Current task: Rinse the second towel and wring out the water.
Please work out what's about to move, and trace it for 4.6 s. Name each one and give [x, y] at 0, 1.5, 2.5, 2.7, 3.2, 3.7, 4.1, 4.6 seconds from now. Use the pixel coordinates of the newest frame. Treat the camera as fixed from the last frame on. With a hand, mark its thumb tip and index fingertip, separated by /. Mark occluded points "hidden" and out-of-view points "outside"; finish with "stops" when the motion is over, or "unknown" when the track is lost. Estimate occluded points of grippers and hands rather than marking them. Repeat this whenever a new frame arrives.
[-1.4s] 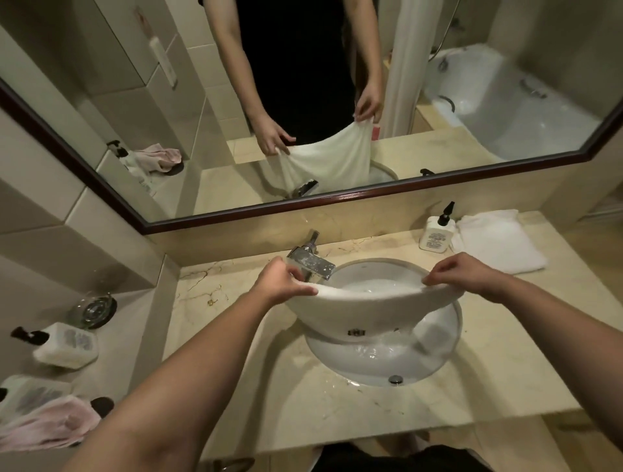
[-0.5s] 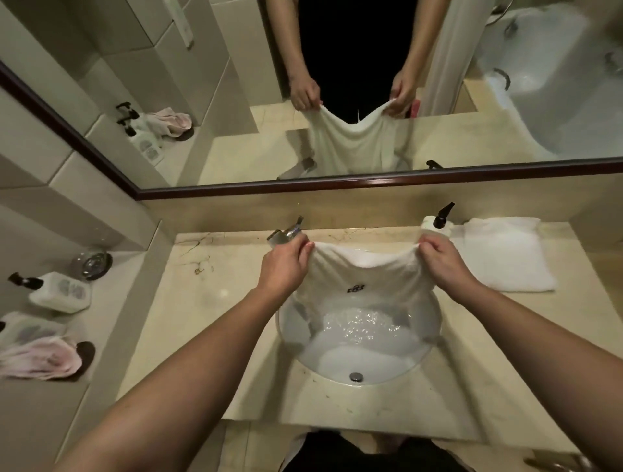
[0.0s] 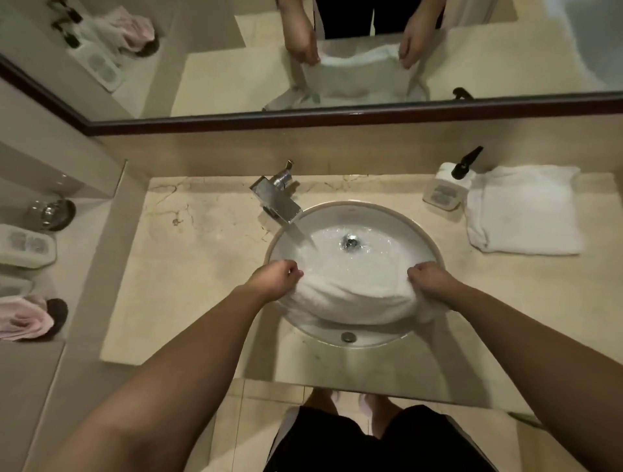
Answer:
white towel with dark logo: [355, 295] [349, 267] [350, 278] [351, 276] [339, 269] [343, 267] [344, 271] [354, 273]
left hand: [300, 270]/[291, 282] [345, 270]/[338, 253] [345, 248]/[335, 261] [334, 248]/[330, 251] [339, 265]/[330, 250] [332, 248]/[329, 254] [335, 250]/[332, 261] [360, 283]/[349, 255]
right hand: [414, 272]/[420, 281] [352, 272]/[361, 256] [353, 251]/[359, 264] [374, 250]/[374, 262] [338, 274]/[343, 252] [341, 252]/[348, 255] [337, 275]/[345, 256] [355, 285]/[366, 255]

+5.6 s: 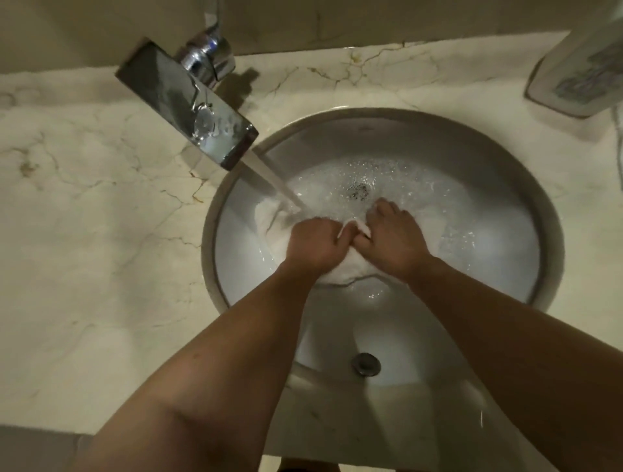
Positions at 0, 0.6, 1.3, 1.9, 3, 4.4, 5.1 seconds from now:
white towel with dark logo: [349, 255] [340, 261] [339, 260] [339, 260] [354, 266] hidden [340, 385]
left hand: [352, 220]/[336, 235] [332, 225]/[319, 229] [333, 225]/[320, 229] [333, 224]/[319, 230] [338, 251]/[335, 240] unknown
right hand: [355, 230]/[370, 221] [347, 227]/[360, 189] [347, 224]/[362, 189] [347, 227]/[360, 200] [369, 273]/[368, 257] unknown

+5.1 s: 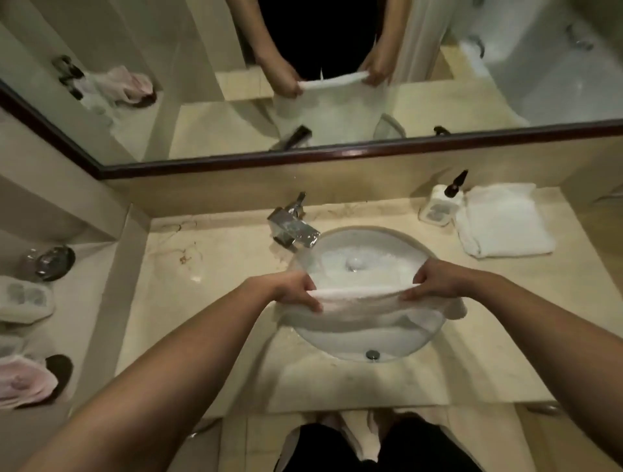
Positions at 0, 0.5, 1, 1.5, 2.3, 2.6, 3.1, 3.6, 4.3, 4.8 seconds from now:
white towel with dark logo: [365, 305] [358, 282] [359, 289] [358, 286] [353, 279] [359, 274] [364, 274] [364, 282] [361, 275] [364, 275]
left hand: [323, 309]/[307, 308] [330, 272]/[319, 259] [355, 280]/[342, 265] [345, 266]/[337, 265] [347, 280]/[327, 267] [333, 260]/[325, 267] [329, 262]/[334, 267] [340, 280]/[343, 267] [368, 266]/[351, 257] [357, 251]/[354, 263]
right hand: [400, 296]/[434, 286] [383, 256]/[389, 243] [357, 284]/[361, 267] [364, 277]/[366, 277] [341, 281]/[348, 265] [341, 266]/[349, 264] [342, 263]/[347, 260] [371, 301]/[371, 265] [371, 271]/[374, 256] [368, 259]/[370, 259]

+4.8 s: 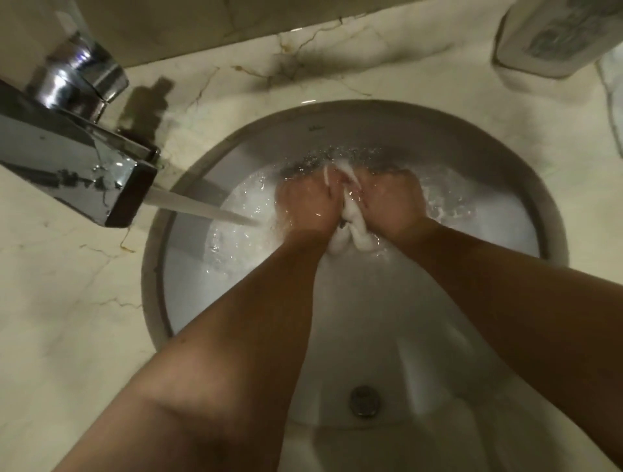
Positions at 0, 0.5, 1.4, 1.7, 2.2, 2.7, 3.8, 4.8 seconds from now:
white towel with dark logo: [346, 212] [345, 210] [327, 204] [326, 206] [234, 259] [175, 341] [360, 308] [340, 265]
chrome faucet lever: [73, 39] [73, 39] [73, 39] [73, 39] [73, 39] [72, 28] [71, 58] [71, 58]
left hand: [329, 163]/[326, 189] [342, 215]/[327, 174] [315, 185]/[294, 181] [314, 172]/[297, 181] [210, 214]/[221, 218] [148, 255]/[141, 256] [310, 288]/[306, 293] [298, 244]/[281, 221]
right hand: [352, 181]/[358, 176] [373, 175]/[372, 182] [333, 188]/[343, 172] [332, 181]/[338, 171] [227, 149]/[218, 140] [82, 64]/outside [358, 250]/[401, 275] [308, 266]/[315, 214]

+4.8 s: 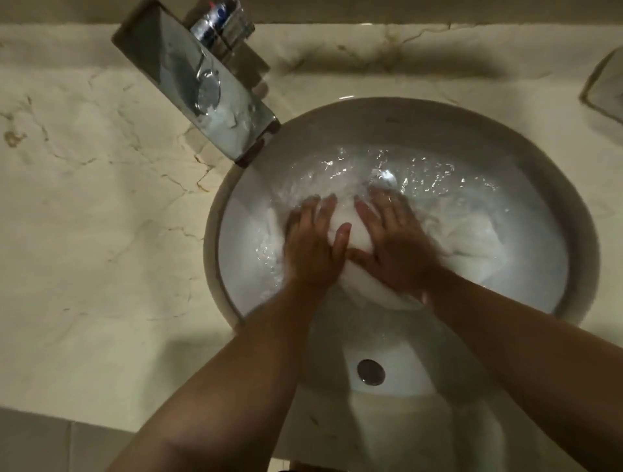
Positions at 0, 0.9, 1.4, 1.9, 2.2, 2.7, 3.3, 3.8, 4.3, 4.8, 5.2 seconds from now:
white towel with dark logo: [375, 251] [373, 232] [373, 226] [372, 229] [369, 214] [374, 206] [386, 215] [362, 215] [375, 208] [369, 225] [347, 226]
left hand: [342, 222]/[330, 197] [351, 205]/[333, 175] [342, 176]/[334, 191] [359, 226]/[359, 199] [372, 213]/[346, 177] [360, 184]/[355, 189] [389, 213]/[396, 178] [400, 180]/[382, 175] [397, 168]/[382, 196] [392, 205]/[395, 180] [427, 187]/[402, 177]
right hand: [346, 244]/[362, 199] [355, 211]/[364, 177] [365, 187]/[369, 194] [361, 254]/[382, 204] [372, 208]/[391, 169] [383, 187]/[392, 184] [397, 248]/[420, 190] [405, 194]/[418, 174] [404, 191]/[413, 189] [439, 219]/[458, 192] [424, 195]/[429, 195]

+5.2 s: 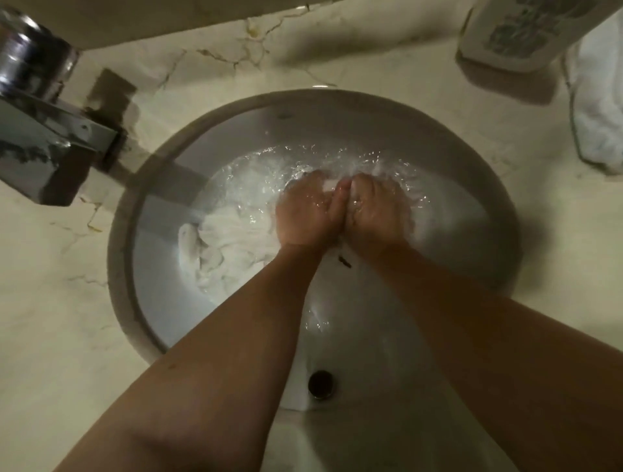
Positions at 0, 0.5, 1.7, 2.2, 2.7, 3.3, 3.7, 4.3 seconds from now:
white towel with dark logo: [277, 234] [302, 228] [281, 243] [272, 253] [280, 237] [284, 245] [278, 257] [283, 262]
chrome drain stopper: [296, 183] [296, 183] [296, 183] [296, 183] [296, 183] [296, 183] [293, 187] [292, 196]
left hand: [343, 178]/[326, 171] [341, 184]/[323, 208] [239, 194]/[254, 207] [245, 234]/[236, 207] [275, 215]/[251, 204] [260, 197]/[262, 206] [268, 225]/[259, 216] [271, 235]/[259, 222]
right hand: [346, 186]/[357, 184] [346, 189]/[361, 209] [273, 202]/[270, 193] [287, 237]/[274, 200] [259, 214]/[283, 192] [277, 209]/[289, 198] [272, 219]/[292, 193] [272, 211]/[299, 197]

